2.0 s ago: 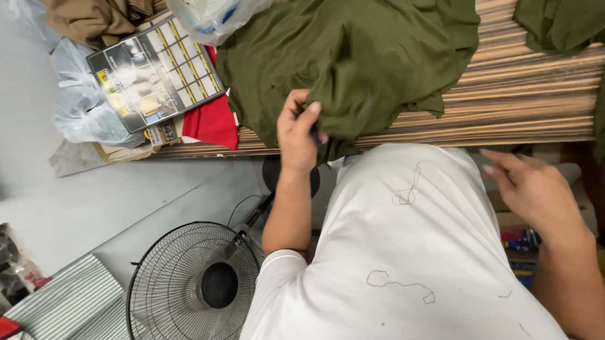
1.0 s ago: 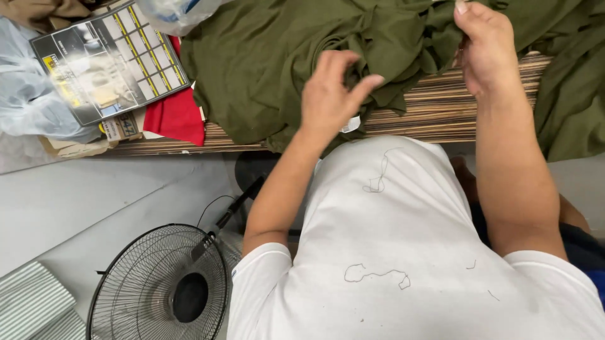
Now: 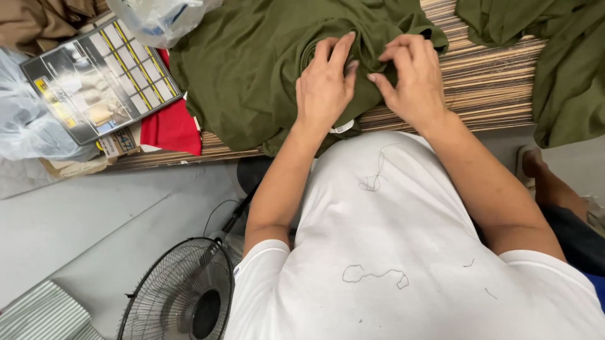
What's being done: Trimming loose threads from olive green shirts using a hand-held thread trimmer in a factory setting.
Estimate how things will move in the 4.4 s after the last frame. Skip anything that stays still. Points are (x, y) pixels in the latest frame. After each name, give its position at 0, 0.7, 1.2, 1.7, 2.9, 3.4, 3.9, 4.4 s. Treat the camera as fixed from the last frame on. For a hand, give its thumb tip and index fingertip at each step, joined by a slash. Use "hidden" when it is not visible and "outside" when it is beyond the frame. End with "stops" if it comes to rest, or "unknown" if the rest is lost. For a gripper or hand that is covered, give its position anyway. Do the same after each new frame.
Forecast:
olive green shirt: (317, 61) (322, 76) (314, 75) (317, 68) (315, 76) (316, 76) (318, 72) (318, 71)
blue-handled thread trimmer: (318, 129) (298, 135) (306, 104) (320, 104) (357, 110) (355, 108) (348, 110) (285, 117)
left hand: (352, 62)/(351, 36) (324, 130)/(324, 128) (320, 114)/(331, 100) (325, 117)/(318, 79) (361, 124)/(347, 91) (355, 123)/(345, 91) (353, 122)/(337, 92) (305, 108)/(278, 87)
right hand: (371, 73)/(387, 57) (413, 101)/(411, 112) (365, 94)/(370, 86) (373, 80)/(366, 77) (376, 90)/(360, 88) (373, 93)/(361, 89) (357, 110)/(351, 98) (359, 102)/(354, 95)

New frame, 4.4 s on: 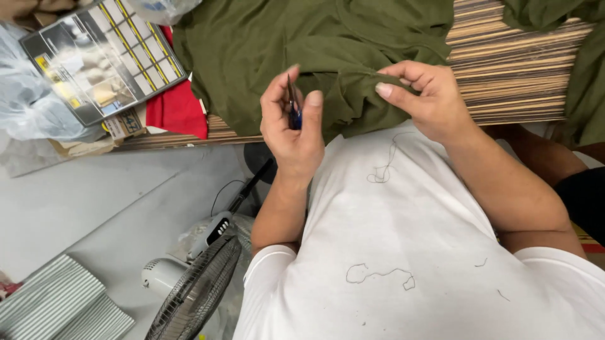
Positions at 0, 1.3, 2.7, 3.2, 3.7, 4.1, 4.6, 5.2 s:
olive green shirt: (331, 52) (331, 58) (335, 56) (331, 60) (329, 59) (334, 56) (329, 35) (329, 53)
blue-handled thread trimmer: (294, 104) (332, 106) (354, 104) (316, 107) (311, 111) (348, 100) (335, 112) (353, 146)
left hand: (316, 95)/(287, 71) (356, 91)/(355, 88) (360, 99)/(357, 98) (328, 100)/(330, 110) (327, 99)/(331, 87) (359, 89)/(356, 77) (356, 101)/(353, 108) (378, 147)/(375, 147)
right hand: (375, 88)/(370, 80) (377, 98)/(377, 91) (359, 116)/(362, 97) (352, 103)/(341, 96) (354, 90)/(347, 83) (356, 96)/(349, 95) (357, 109)/(352, 111) (380, 154)/(381, 152)

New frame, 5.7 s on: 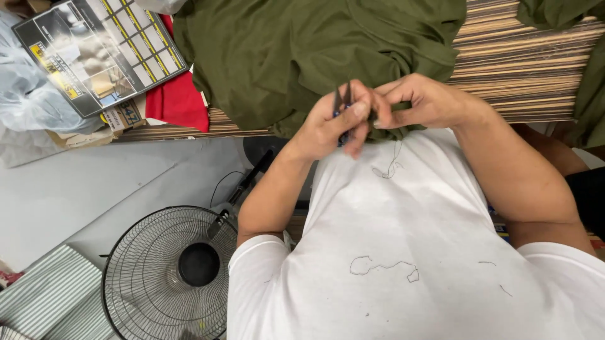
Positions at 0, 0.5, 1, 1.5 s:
blue-handled thread trimmer: (342, 111) (278, 68) (336, 100) (325, 99)
left hand: (364, 101)/(369, 110) (298, 58)/(300, 62) (361, 99)/(360, 100) (348, 101)/(344, 100)
right hand: (377, 127)/(381, 131) (377, 111)/(366, 104) (388, 91)/(385, 80) (413, 59)/(408, 66)

